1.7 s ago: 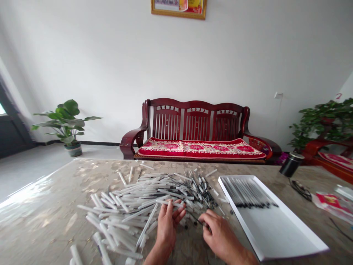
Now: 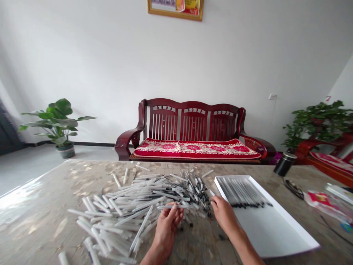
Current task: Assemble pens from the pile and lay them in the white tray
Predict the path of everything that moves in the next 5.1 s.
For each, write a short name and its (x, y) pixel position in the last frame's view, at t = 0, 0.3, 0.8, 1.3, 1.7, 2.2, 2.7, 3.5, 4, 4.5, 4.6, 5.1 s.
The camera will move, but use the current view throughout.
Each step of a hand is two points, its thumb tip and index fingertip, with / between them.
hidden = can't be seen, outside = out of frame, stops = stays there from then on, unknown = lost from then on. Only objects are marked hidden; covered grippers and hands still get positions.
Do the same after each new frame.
translucent pen barrel: (173, 207) (173, 207) (175, 207) (175, 208) (177, 209) (177, 210) (177, 210) (184, 214) (181, 211) (176, 207) stops
small pen tip: (211, 199) (197, 205) (191, 207) (191, 208) hidden hidden hidden hidden hidden hidden hidden hidden
clear pen cap: hidden hidden hidden hidden hidden hidden hidden hidden hidden (213, 193) (213, 194) (192, 210)
left hand: (178, 205)/(175, 205) (180, 206)/(176, 205) (180, 206)/(176, 206) (181, 207)/(177, 207) (181, 209)/(178, 209) (181, 209)/(179, 209) (181, 209)/(179, 209) (185, 210)/(192, 219) (185, 209)/(184, 213) (180, 207)/(177, 207) stops
right hand: (213, 202)/(209, 202) (198, 206)/(196, 205) (190, 207)/(190, 207) (190, 208)/(189, 208) (194, 206)/(191, 213) (193, 204)/(192, 216) (191, 207)/(191, 217) (198, 200)/(202, 216) (222, 198)/(218, 199) (219, 200)/(215, 201) (215, 201)/(213, 202) (199, 212)/(190, 210)

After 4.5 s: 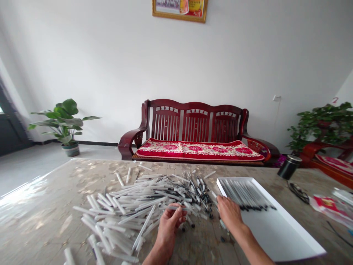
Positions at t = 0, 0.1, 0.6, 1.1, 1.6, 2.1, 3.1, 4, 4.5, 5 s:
translucent pen barrel: (178, 208) (177, 208) (180, 210) (180, 210) (182, 211) (214, 196) hidden hidden hidden hidden
clear pen cap: (215, 195) (215, 196) (194, 212) (192, 212) (194, 210) (224, 186) hidden hidden hidden hidden
left hand: (182, 208)/(179, 208) (182, 208)/(179, 208) (184, 209)/(181, 209) (184, 210)/(181, 210) (183, 210)/(182, 210) (189, 215)/(185, 206) (182, 208)/(180, 207) (179, 205)/(178, 202) (175, 204)/(177, 208) (174, 204)/(173, 205)
right hand: (222, 203)/(217, 203) (218, 203)/(215, 204) (201, 214)/(192, 211) (198, 213)/(190, 212) (197, 209)/(194, 204) (220, 185)/(219, 185) (209, 180)/(206, 179) (187, 203)/(183, 205) (210, 185)/(206, 184) unknown

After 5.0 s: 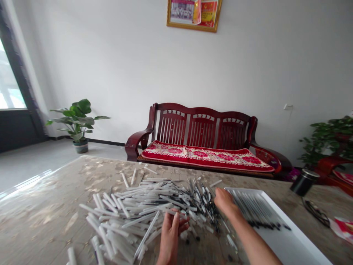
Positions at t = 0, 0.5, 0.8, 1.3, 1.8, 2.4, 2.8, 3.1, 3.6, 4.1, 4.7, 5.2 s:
translucent pen barrel: (176, 213) (172, 214) (179, 216) (174, 213) (176, 213) (171, 210) (173, 211) (183, 217) (182, 216) (180, 210) stops
thin pen refill: hidden hidden hidden outside (226, 259) (205, 216) (203, 217) (200, 225) hidden hidden hidden hidden
small pen tip: hidden hidden hidden hidden hidden hidden hidden hidden (230, 237) (208, 218) (195, 211) (194, 210)
left hand: (179, 211)/(178, 212) (178, 212)/(176, 214) (181, 213)/(179, 215) (180, 212)/(179, 215) (181, 212)/(179, 213) (177, 208)/(175, 211) (180, 209)/(176, 211) (189, 217)/(187, 217) (189, 218)/(186, 216) (186, 211)/(183, 209) stops

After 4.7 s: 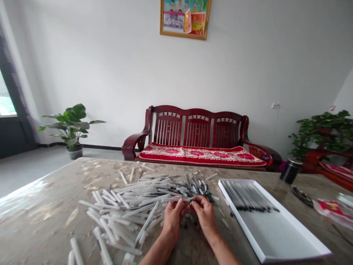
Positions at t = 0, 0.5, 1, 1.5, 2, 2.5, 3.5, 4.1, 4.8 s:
translucent pen barrel: (178, 199) (177, 200) (179, 201) (180, 202) (181, 202) (182, 202) (184, 203) (195, 224) (180, 200)
left hand: (184, 198)/(180, 199) (184, 198)/(179, 200) (184, 199)/(180, 200) (186, 201)/(182, 202) (186, 200)/(183, 202) (187, 201)/(184, 203) (189, 203)/(186, 204) (196, 212)/(198, 222) (184, 201)/(180, 201)
right hand: (191, 200)/(192, 200) (191, 200)/(190, 199) (193, 198)/(190, 207) (192, 200)/(190, 211) (193, 199)/(192, 211) (194, 200)/(191, 210) (194, 198)/(194, 213) (202, 200)/(204, 209) (213, 200)/(209, 199)

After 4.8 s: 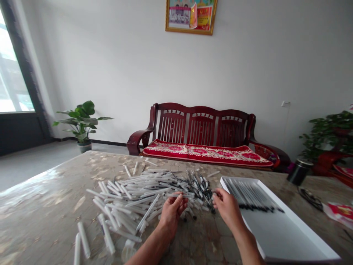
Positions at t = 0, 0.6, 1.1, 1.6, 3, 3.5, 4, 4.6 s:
translucent pen barrel: (180, 194) (181, 197) (184, 195) (215, 183) hidden hidden hidden hidden
clear pen cap: (214, 194) (195, 197) (197, 196) (223, 179) hidden hidden hidden hidden
pile of pen caps and refills: (199, 191) (199, 191) (199, 191) (199, 191) (195, 193) (197, 192) (200, 201) (203, 201)
left hand: (184, 195)/(180, 195) (186, 195)/(182, 196) (186, 196)/(183, 195) (197, 209)/(194, 208) (181, 196)/(181, 198) (165, 192)/(169, 194) (187, 217)/(191, 205) (204, 242)/(199, 208)
right hand: (213, 196)/(210, 195) (195, 196)/(197, 197) (196, 197)/(198, 195) (223, 178)/(221, 179) (188, 191)/(183, 186) (187, 207)/(182, 199) (208, 192)/(204, 184) (213, 182)/(208, 179)

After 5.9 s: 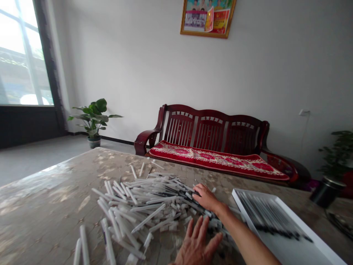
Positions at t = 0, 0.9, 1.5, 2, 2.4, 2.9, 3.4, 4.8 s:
pile of pen caps and refills: (207, 212) (222, 228) (222, 217) (221, 227) (225, 230) stops
pile of translucent pen barrels: (142, 205) (142, 205) (142, 205) (141, 205) (140, 205) (138, 206) (140, 206) (141, 198)
left hand: (212, 259)/(221, 236) outside (219, 248)/(221, 218) (163, 198)/(165, 192) (154, 202)/(158, 196) (150, 198)/(155, 190) (114, 219)/(105, 206) (148, 198)/(141, 190)
right hand: (195, 195)/(191, 191) (224, 211)/(222, 210) (223, 219)/(224, 209) (210, 222)/(207, 207) (169, 218)/(169, 209) (178, 222)/(174, 211) (185, 224)/(180, 213) (182, 224)/(180, 226)

